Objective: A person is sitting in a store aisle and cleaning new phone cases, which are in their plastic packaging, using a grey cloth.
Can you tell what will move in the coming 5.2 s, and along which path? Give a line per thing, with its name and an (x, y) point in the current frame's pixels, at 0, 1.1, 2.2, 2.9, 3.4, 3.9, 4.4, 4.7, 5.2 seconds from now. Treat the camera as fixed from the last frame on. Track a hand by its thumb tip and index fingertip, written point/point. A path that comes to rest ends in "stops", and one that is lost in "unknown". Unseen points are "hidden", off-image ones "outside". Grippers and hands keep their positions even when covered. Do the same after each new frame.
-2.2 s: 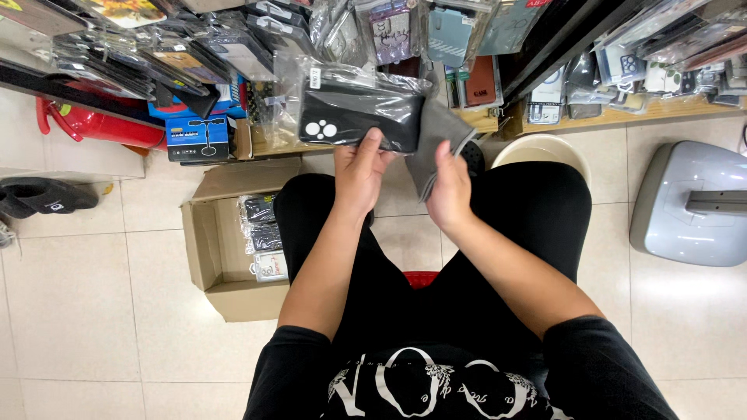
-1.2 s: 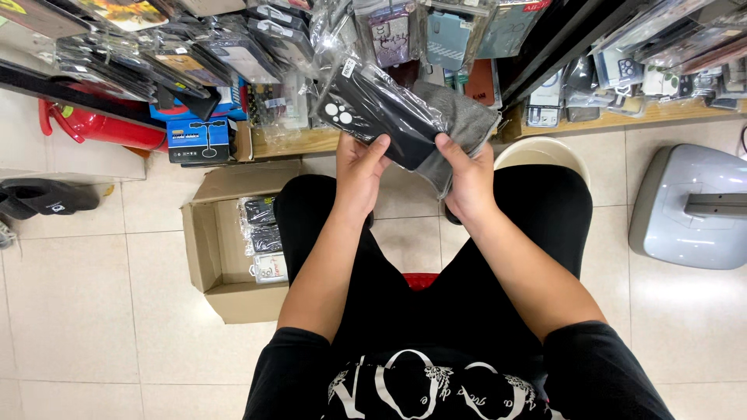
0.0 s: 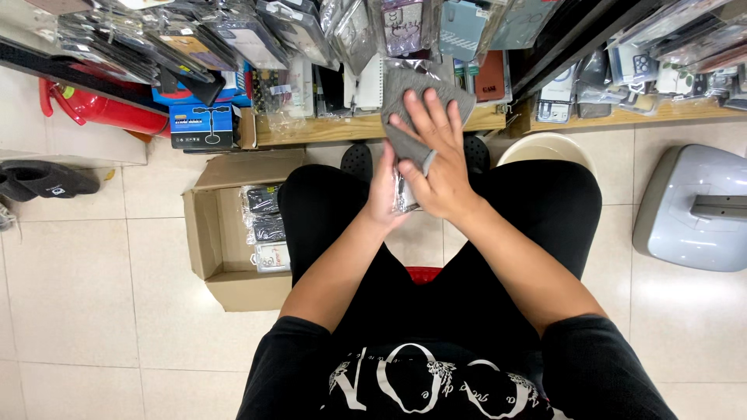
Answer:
black phone case in clear plastic bag: (411, 146) (411, 140) (369, 134) (419, 173) (422, 166) (426, 159) (417, 175) (423, 169) (396, 144)
grey cloth: (423, 111) (413, 145) (395, 161) (433, 126) (415, 148) (453, 121) (426, 133) (456, 119) (439, 140)
left hand: (385, 135)/(423, 122) (355, 143)/(399, 121) (353, 154)/(364, 124) (430, 159)/(428, 139) (424, 161)/(429, 137) (426, 165)/(436, 119) (419, 166)/(427, 163) (422, 160)/(420, 139) (389, 125)/(381, 114)
right hand: (400, 166)/(390, 115) (400, 203)/(379, 148) (396, 197)/(388, 157) (439, 142)/(433, 111) (414, 197)/(389, 149) (476, 122)/(461, 117) (417, 185)/(395, 134) (467, 116)/(444, 114) (463, 111)/(444, 125)

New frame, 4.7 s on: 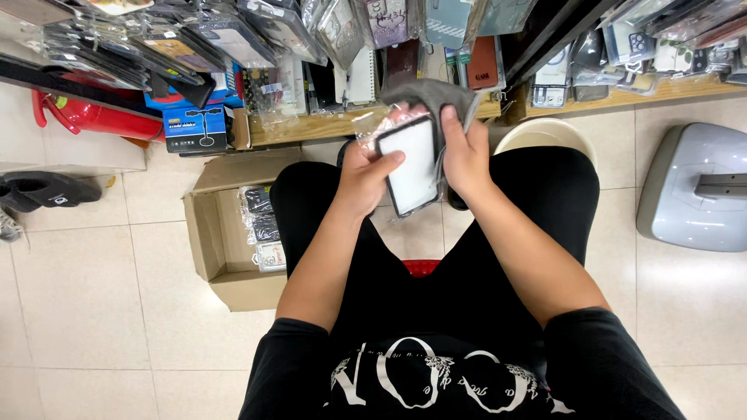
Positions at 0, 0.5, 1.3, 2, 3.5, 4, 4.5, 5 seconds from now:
black phone case in clear plastic bag: (410, 163) (383, 140) (367, 114) (409, 154) (386, 125) (321, 107) (375, 109) (357, 25)
grey cloth: (441, 111) (425, 133) (378, 156) (418, 109) (391, 139) (408, 156) (461, 75) (419, 67)
left hand: (408, 155)/(405, 134) (375, 121)/(367, 110) (328, 118)/(376, 106) (382, 144)/(412, 118) (330, 120)/(375, 102) (326, 119)/(292, 75) (377, 125)/(367, 88) (362, 34)/outside
right hand: (452, 108)/(430, 107) (446, 103)/(429, 118) (366, 218)/(345, 164) (391, 159)/(392, 111) (369, 199)/(351, 148) (424, 140)/(417, 155) (491, 82)/(477, 86) (427, 64)/(431, 87)

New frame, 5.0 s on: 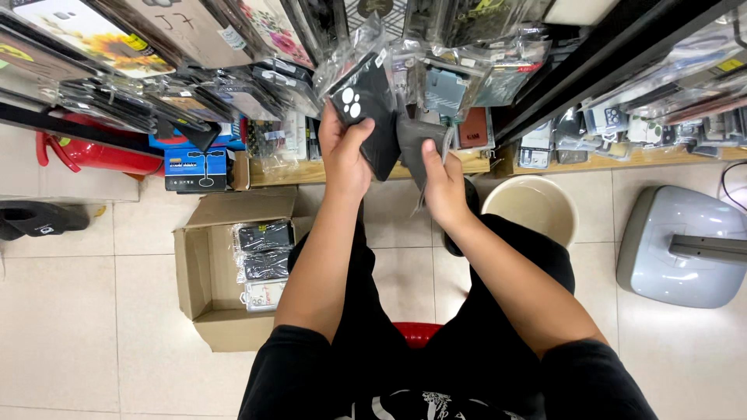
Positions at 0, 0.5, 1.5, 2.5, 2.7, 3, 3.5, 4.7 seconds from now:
black phone case in clear plastic bag: (368, 113) (395, 162) hidden (369, 161) (340, 153) (358, 138) (391, 150) (382, 158)
grey cloth: (420, 146) (422, 145) (403, 164) (455, 151) (456, 157) (443, 167) (474, 148) (389, 212)
left hand: (372, 121)/(350, 78) (399, 155)/(395, 118) (417, 181)/(423, 183) (348, 143)/(347, 132) (296, 145)/(317, 129) (353, 153)/(341, 141) (396, 165)/(381, 145) (350, 171)/(394, 126)
right hand: (429, 145)/(431, 163) (428, 213)/(401, 152) (406, 184)/(394, 157) (482, 137)/(479, 131) (481, 141)/(465, 135) (460, 149)/(437, 157) (477, 143)/(458, 145) (376, 259)/(355, 222)

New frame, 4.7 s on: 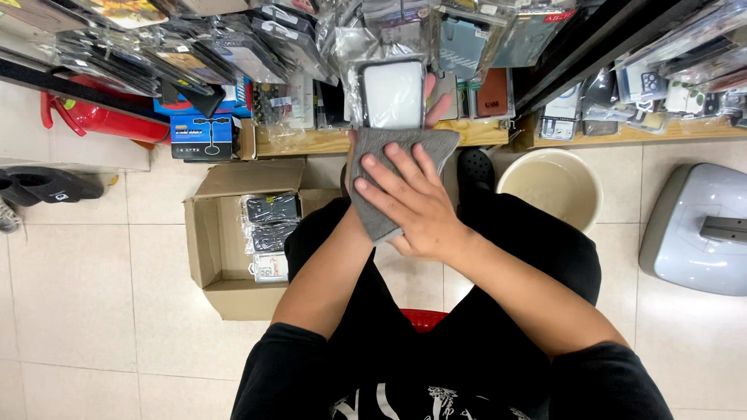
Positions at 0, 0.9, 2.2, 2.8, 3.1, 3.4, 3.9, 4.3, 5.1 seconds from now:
black phone case in clear plastic bag: (391, 114) (433, 159) hidden (432, 147) (420, 169) (426, 175) (414, 172) (433, 160) (418, 119)
grey cloth: (397, 173) (514, 86) (429, 154) (472, 119) (439, 135) (451, 124) (427, 127) (458, 110) (414, 158)
left hand: (355, 126)/(406, 79) (420, 121)/(445, 111) (442, 167)/(442, 141) (432, 156)/(442, 113) (430, 155)/(434, 123) (431, 169)/(437, 148) (389, 134)/(402, 123) (402, 149)/(430, 106) (351, 116)/(411, 105)
right hand: (380, 223)/(360, 182) (525, 103)/(516, 84) (417, 219)/(391, 158) (490, 119)/(473, 138) (447, 206)/(418, 137) (439, 159)/(431, 112) (428, 172)/(413, 127) (449, 142)/(452, 90) (402, 221)/(377, 167)

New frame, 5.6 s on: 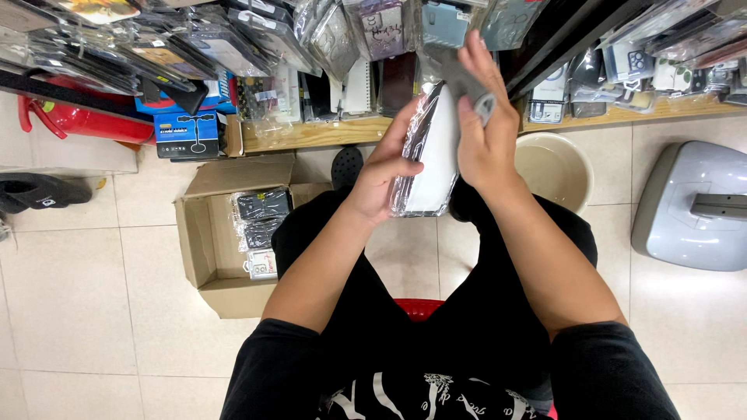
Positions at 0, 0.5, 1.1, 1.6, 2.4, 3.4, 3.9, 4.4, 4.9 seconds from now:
black phone case in clear plastic bag: (427, 149) (352, 93) (425, 135) (370, 101) (430, 157) (405, 115) (419, 144) (369, 87) (345, 89)
grey cloth: (461, 84) (418, 154) (475, 97) (374, 174) (457, 87) (463, 121) (444, 82) (381, 138) (404, 151)
left hand: (418, 165)/(423, 99) (339, 109)/(325, 66) (411, 145)/(401, 93) (313, 93)/(363, 84) (428, 158)/(438, 108) (399, 130)/(388, 95) (420, 154)/(414, 95) (321, 114)/(337, 82) (323, 101)/(305, 58)
right hand: (466, 95)/(464, 53) (418, 160)/(406, 123) (485, 106)/(479, 84) (379, 230)/(347, 178) (453, 104)/(445, 61) (435, 95)/(435, 105) (426, 134)/(412, 80) (364, 207)/(342, 157) (420, 157)/(403, 156)

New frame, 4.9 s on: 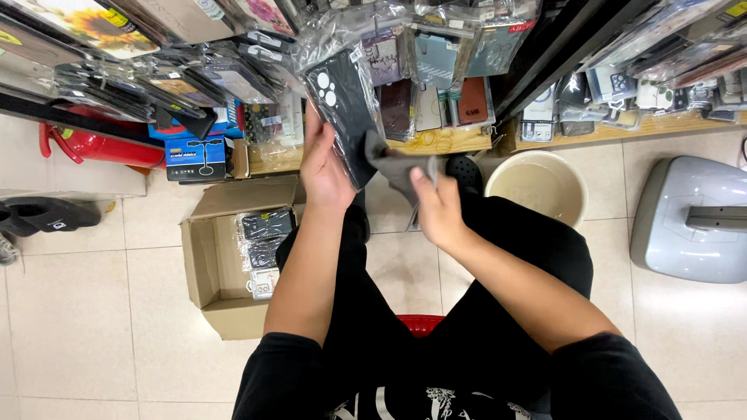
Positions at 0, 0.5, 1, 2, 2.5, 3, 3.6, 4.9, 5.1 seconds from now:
black phone case in clear plastic bag: (347, 113) (382, 125) (402, 135) (328, 104) (353, 109) (368, 115) (340, 104) (391, 153) (399, 160)
grey cloth: (403, 169) (460, 123) (463, 111) (419, 154) (416, 161) (427, 156) (368, 182) (395, 140) (405, 134)
left hand: (327, 124)/(310, 86) (359, 140)/(345, 102) (404, 163)/(375, 105) (326, 120)/(299, 94) (368, 129)/(368, 120) (380, 135)/(383, 124) (290, 133)/(315, 101) (402, 156)/(407, 149) (407, 160)/(407, 163)
right hand: (417, 174)/(402, 173) (503, 112)/(479, 106) (491, 110)/(456, 93) (438, 130)/(422, 144) (424, 153)/(405, 158) (420, 143)/(404, 149) (383, 214)/(349, 185) (402, 203)/(373, 141) (413, 144)/(397, 120)

